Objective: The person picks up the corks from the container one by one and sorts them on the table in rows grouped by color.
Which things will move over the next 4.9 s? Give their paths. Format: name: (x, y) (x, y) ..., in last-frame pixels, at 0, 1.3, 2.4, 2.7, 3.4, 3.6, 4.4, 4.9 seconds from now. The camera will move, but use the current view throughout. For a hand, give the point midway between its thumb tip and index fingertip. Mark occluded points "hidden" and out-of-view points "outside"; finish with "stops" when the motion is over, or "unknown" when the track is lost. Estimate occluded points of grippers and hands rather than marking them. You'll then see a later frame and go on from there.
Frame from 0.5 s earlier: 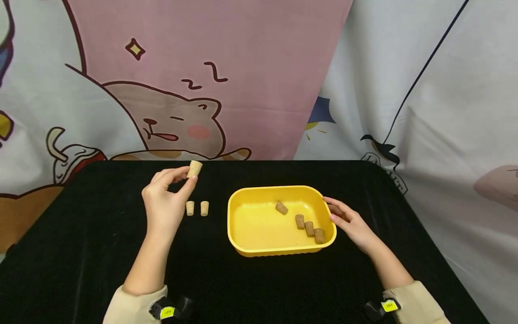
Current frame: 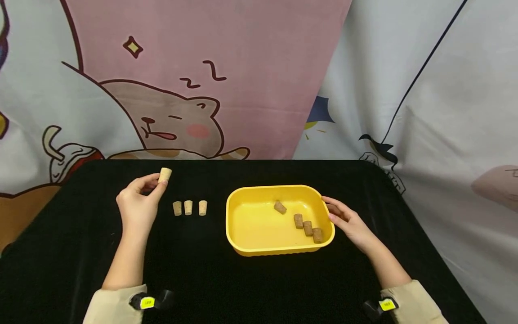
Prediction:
light beige cork: (165, 176) (163, 207) stops
left hand: (166, 176) (165, 208) (166, 202) (182, 197) (251, 211) (271, 209) (288, 206) (291, 213)

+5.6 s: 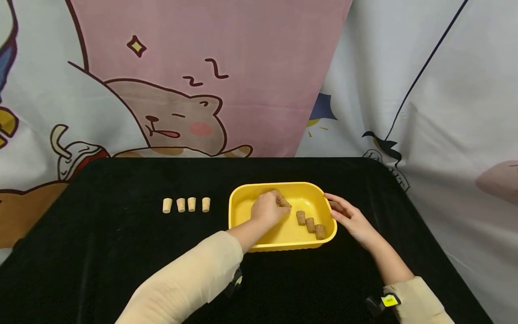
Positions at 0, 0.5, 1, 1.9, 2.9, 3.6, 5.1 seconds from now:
brown cork: (283, 203) (289, 200) (289, 191) (236, 207) (205, 220) (204, 224) hidden
left hand: (294, 206) (300, 204) (297, 195) (242, 212) (210, 222) (209, 225) (262, 208)

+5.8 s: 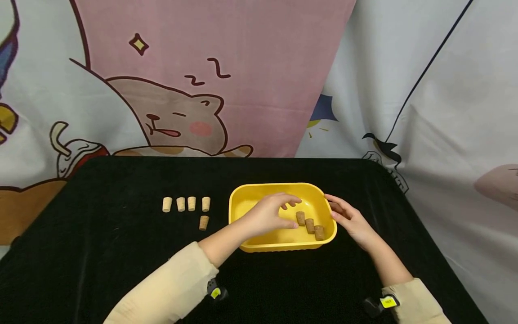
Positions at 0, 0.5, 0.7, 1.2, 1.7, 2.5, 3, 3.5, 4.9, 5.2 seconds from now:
brown cork: (300, 218) (300, 218) (300, 218) (301, 217) (301, 215) (303, 192) (279, 190) (239, 198) (190, 222) (189, 223)
left hand: (306, 214) (310, 214) (311, 217) (310, 219) (310, 218) (312, 193) (287, 193) (247, 200) (195, 223) (195, 224)

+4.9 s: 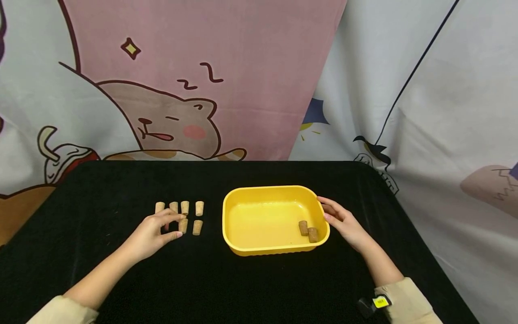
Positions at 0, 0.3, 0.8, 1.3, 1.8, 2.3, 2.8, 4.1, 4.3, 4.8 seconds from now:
brown cork: (303, 228) (303, 228) (303, 228) (303, 228) (303, 228) (303, 228) (303, 228) (304, 226) (303, 225) (301, 213)
left hand: (188, 227) (188, 228) (186, 226) (198, 217) (247, 218) (286, 218) (304, 225) (311, 229) (310, 227) (309, 215)

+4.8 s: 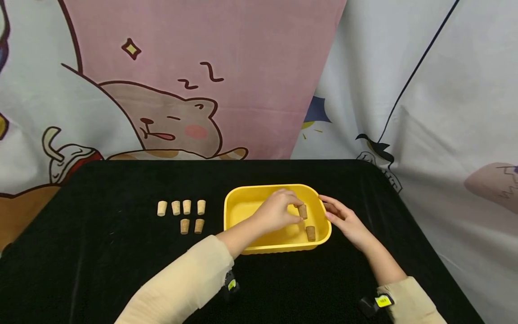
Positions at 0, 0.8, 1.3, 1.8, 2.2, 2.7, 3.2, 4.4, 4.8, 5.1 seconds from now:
brown cork: (303, 212) (288, 212) (262, 214) (231, 218) (206, 219) (181, 217) (176, 220) (172, 227) stops
left hand: (310, 214) (294, 214) (269, 218) (237, 221) (210, 221) (185, 220) (179, 222) (175, 227) (176, 219) (194, 214)

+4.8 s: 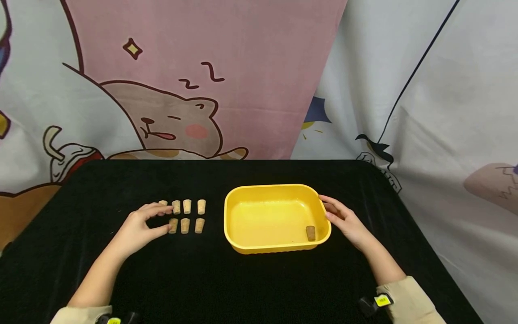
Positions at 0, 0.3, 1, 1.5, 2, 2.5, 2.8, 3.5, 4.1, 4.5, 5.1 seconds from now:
brown cork: (311, 233) (311, 233) (311, 233) (311, 233) (311, 233) (311, 232) (311, 233) (307, 214) (289, 208) (257, 213) (204, 214)
left hand: (177, 219) (194, 214) (270, 217) (304, 222) (316, 232) (319, 234) (319, 235) (317, 217) (298, 210) (265, 217) (211, 216)

